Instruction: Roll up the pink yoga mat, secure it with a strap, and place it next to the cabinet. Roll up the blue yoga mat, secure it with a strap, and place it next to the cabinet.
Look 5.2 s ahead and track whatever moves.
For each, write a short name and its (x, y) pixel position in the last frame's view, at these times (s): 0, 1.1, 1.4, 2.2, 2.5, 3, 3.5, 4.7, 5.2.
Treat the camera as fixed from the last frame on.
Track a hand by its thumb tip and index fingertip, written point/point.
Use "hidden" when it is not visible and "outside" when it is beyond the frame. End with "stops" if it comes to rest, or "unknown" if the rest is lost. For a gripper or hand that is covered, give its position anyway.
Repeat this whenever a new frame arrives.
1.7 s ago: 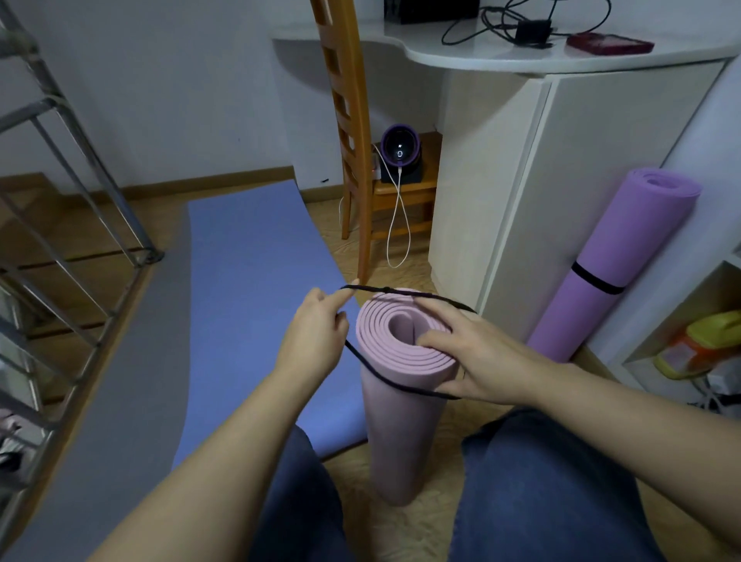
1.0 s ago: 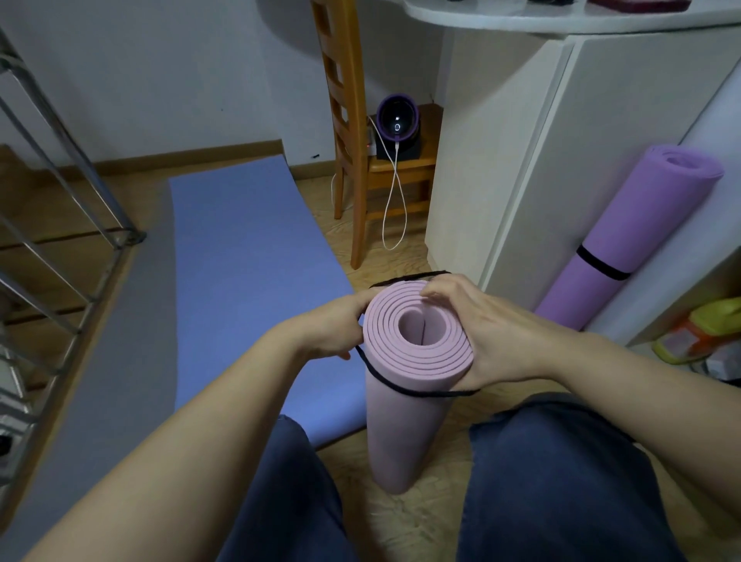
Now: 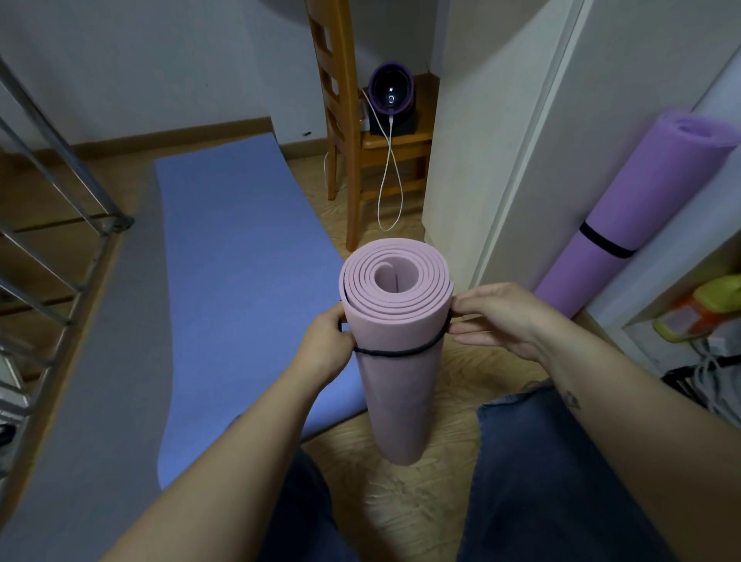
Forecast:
pink yoga mat: (397, 369) (381, 346) (387, 339) (405, 360) (416, 377) (522, 302) (544, 264) (507, 311) (507, 311)
thin black elastic strap: (397, 353) (389, 370) (390, 374) (414, 399) (443, 429) (573, 306) (581, 261) hidden hidden
left hand: (354, 324)/(367, 305) (359, 350)/(359, 338) (356, 356)/(365, 342) (396, 213)/(399, 238) (462, 272)/(450, 264) (592, 168)/(564, 167) (610, 187)/(617, 142) (302, 275)/(312, 261) (308, 353)/(304, 340)
right hand: (449, 307)/(446, 305) (418, 336)/(426, 333) (414, 332)/(417, 335) (429, 228)/(439, 200) (453, 335)/(458, 252) (608, 224)/(606, 165) (627, 194)/(630, 149) (375, 298)/(369, 274) (370, 347)/(376, 332)

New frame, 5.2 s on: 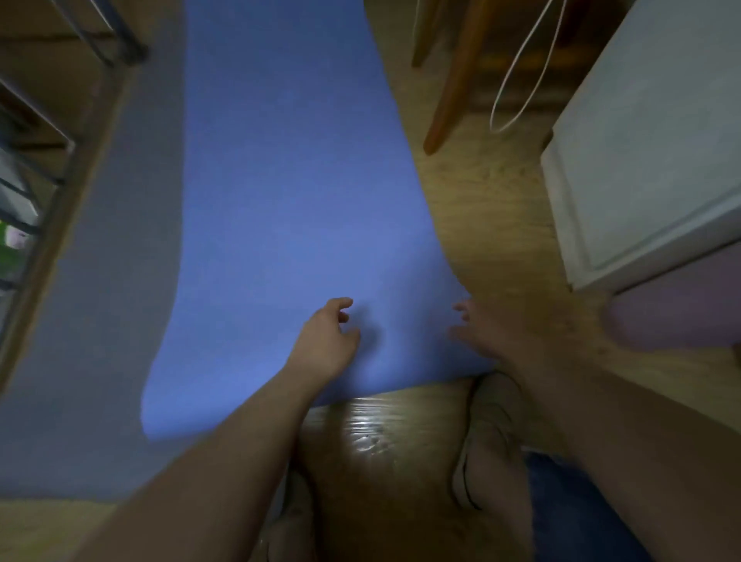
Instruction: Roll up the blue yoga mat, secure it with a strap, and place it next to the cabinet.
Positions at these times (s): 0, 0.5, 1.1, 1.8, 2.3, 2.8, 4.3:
blue yoga mat: (301, 197) (310, 222) (413, 70) hidden hidden hidden outside
left hand: (351, 323)/(348, 297) (370, 332)/(362, 313) (459, 222)/(436, 26) unknown

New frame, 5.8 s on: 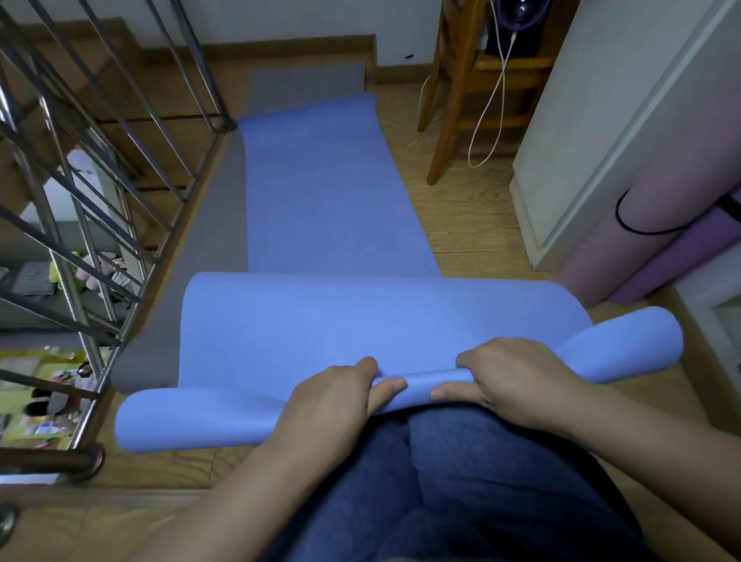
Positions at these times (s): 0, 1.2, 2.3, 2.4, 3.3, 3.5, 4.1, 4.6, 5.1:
blue yoga mat: (365, 307) (362, 308) (368, 292) (366, 293) (371, 297) (370, 319) (365, 328) (369, 320) (372, 314)
left hand: (400, 372)/(374, 375) (385, 389)/(361, 371) (370, 351)/(364, 335) (369, 364)/(356, 334) (356, 350)/(347, 318) (362, 410)/(358, 370) (380, 416)/(371, 381) (384, 388)/(361, 363) (372, 406)/(360, 353)
right hand: (430, 386)/(480, 382) (440, 397)/(451, 369) (434, 308)/(450, 320) (431, 303)/(448, 314) (419, 360)/(448, 319) (430, 423)/(456, 374) (432, 424)/(453, 379) (429, 381)/(458, 353) (422, 384)/(446, 343)

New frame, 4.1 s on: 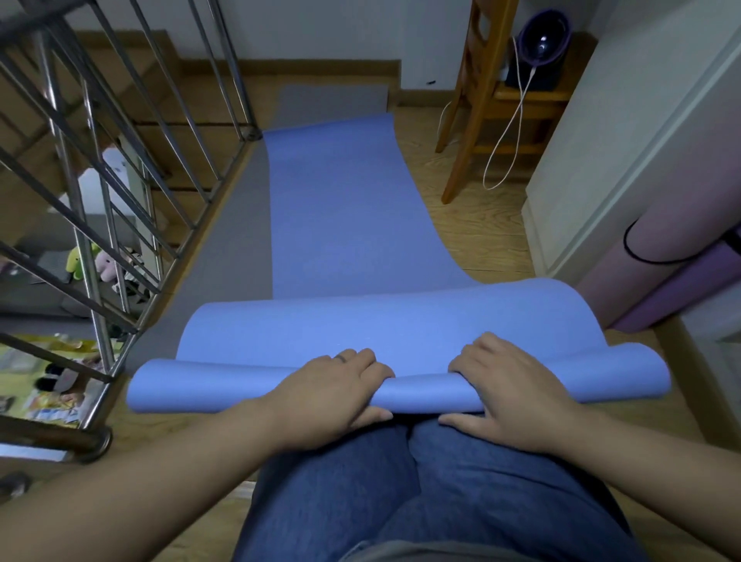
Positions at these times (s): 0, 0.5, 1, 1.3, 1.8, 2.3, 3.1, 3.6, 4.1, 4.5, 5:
blue yoga mat: (382, 324) (386, 317) (389, 313) (383, 311) (395, 317) (403, 336) (400, 323) (402, 316) (403, 341) (409, 340) (402, 326)
left hand: (392, 405)/(383, 374) (397, 379)/(375, 358) (383, 400)/(374, 349) (387, 364)/(377, 324) (370, 371)/(368, 330) (374, 444)/(377, 402) (380, 393)/(389, 343) (374, 373)/(384, 327) (374, 434)/(394, 384) (379, 426)/(393, 377) (390, 401)/(396, 348)
right hand: (440, 417)/(461, 378) (439, 377)/(467, 355) (432, 379)/(457, 345) (443, 373)/(444, 334) (469, 358)/(477, 324) (450, 436)/(446, 382) (447, 392)/(437, 356) (451, 370)/(447, 331) (465, 438)/(458, 396) (445, 428)/(436, 377) (438, 394)/(424, 347)

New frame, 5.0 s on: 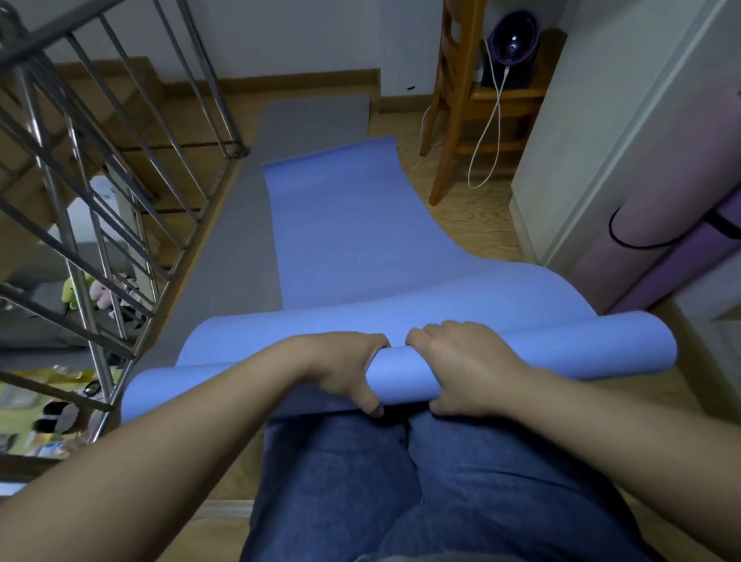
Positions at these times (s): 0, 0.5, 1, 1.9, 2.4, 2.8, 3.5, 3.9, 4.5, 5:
blue yoga mat: (391, 330) (396, 322) (406, 325) (399, 327) (401, 319) (404, 323) (415, 360) (410, 357) (408, 350) (404, 338)
left hand: (384, 406)/(387, 353) (386, 384)/(389, 332) (383, 366)/(389, 308) (389, 411)/(395, 352) (396, 384)/(401, 323) (388, 364)/(392, 310) (402, 468)/(415, 384) (409, 431)/(406, 375) (410, 404)/(396, 339) (404, 381)/(390, 321)
right hand: (432, 396)/(415, 350) (442, 384)/(421, 337) (434, 370)/(410, 318) (429, 405)/(409, 349) (429, 383)/(411, 327) (426, 364)/(414, 314) (454, 472)/(426, 397) (435, 436)/(416, 360) (427, 403)/(411, 339) (418, 378)/(406, 320)

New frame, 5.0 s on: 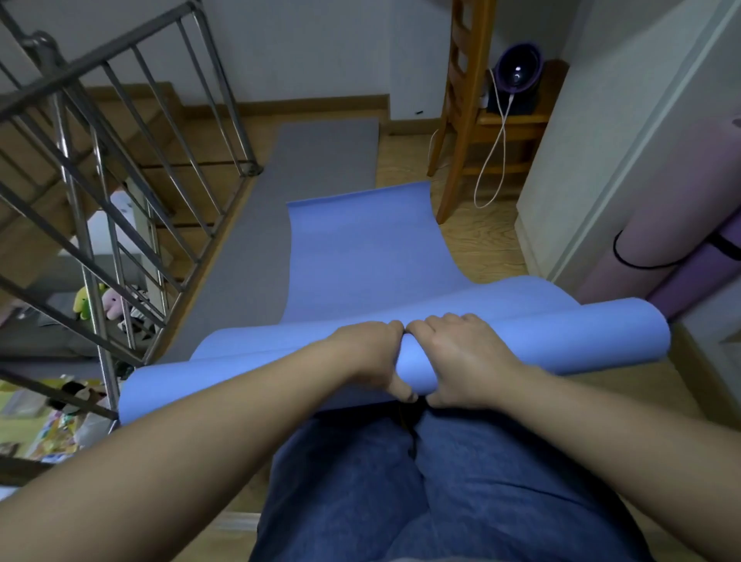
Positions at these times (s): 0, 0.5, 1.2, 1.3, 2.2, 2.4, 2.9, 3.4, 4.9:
blue yoga mat: (411, 350) (410, 337) (425, 391) (430, 417) (407, 375) (419, 364) (408, 354) (428, 388) (418, 399)
left hand: (411, 392)/(398, 333) (402, 370)/(393, 316) (413, 434)/(413, 355) (415, 465)/(414, 386) (409, 409)/(399, 344) (387, 419)/(388, 338) (393, 383)/(397, 316) (417, 425)/(414, 351) (407, 449)/(407, 371)
right hand: (425, 389)/(414, 333) (423, 366)/(410, 315) (448, 445)/(421, 362) (452, 482)/(424, 395) (443, 413)/(407, 342) (433, 398)/(408, 327) (425, 381)/(405, 321) (448, 437)/(419, 374) (438, 456)/(408, 362)

